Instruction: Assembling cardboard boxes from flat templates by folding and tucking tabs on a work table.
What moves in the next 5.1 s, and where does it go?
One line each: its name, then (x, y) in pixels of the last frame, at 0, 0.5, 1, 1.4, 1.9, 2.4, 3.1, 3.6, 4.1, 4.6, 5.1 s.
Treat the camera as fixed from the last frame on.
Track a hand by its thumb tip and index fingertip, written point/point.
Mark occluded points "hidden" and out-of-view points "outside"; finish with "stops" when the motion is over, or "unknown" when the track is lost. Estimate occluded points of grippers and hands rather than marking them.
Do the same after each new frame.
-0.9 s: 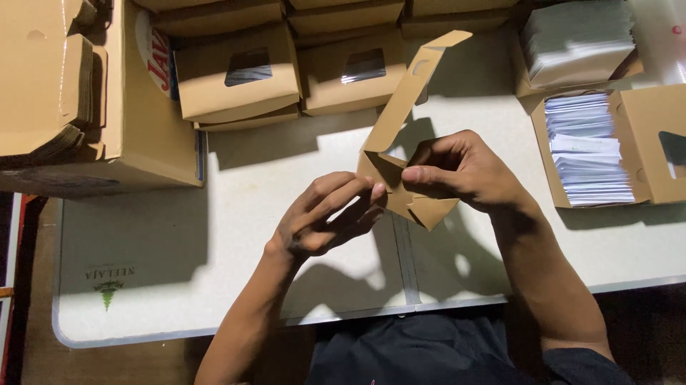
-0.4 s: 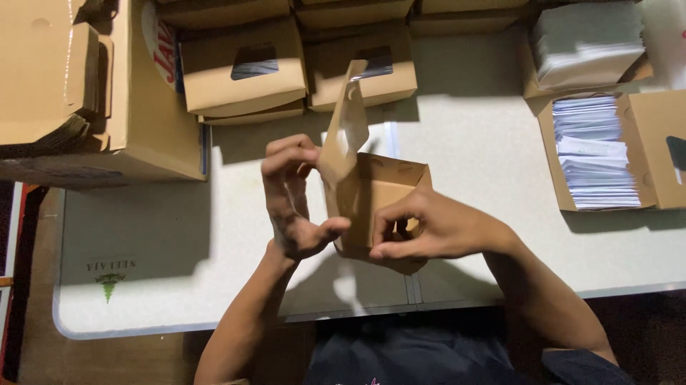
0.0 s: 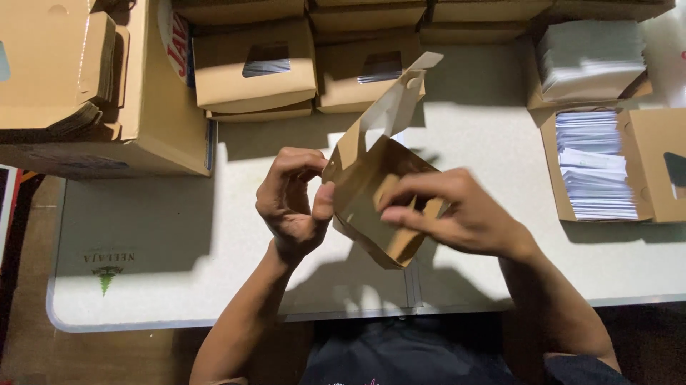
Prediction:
brown cardboard box with window lid: (381, 176) (390, 173) (409, 170) (408, 177) (416, 185) (414, 182) (398, 184) (380, 191) (380, 188) (358, 182) (348, 182)
left hand: (331, 185)/(320, 162) (342, 192)/(335, 179) (371, 202)/(355, 188) (367, 197)/(351, 191) (375, 198)/(356, 181) (380, 197)/(360, 176) (336, 156)/(326, 149) (315, 141)/(308, 132) (322, 140)/(306, 130) (422, 224)/(402, 205) (411, 212)/(399, 204)
right hand: (387, 232)/(381, 222) (391, 170)/(383, 162) (387, 196)/(386, 183) (380, 204)/(380, 194) (377, 215)/(383, 190) (362, 231)/(377, 173) (444, 215)/(440, 199) (469, 196)/(470, 179) (466, 199)/(469, 187) (437, 210)/(442, 197) (427, 219)/(426, 205)

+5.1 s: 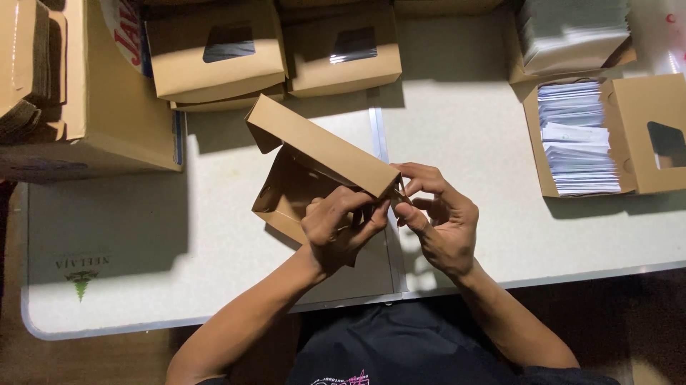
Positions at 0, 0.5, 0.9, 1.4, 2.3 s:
right hand: (403, 208)/(402, 193) (403, 211)/(401, 198) (396, 224)/(402, 204) (391, 223)/(398, 208) (391, 212)/(395, 198)

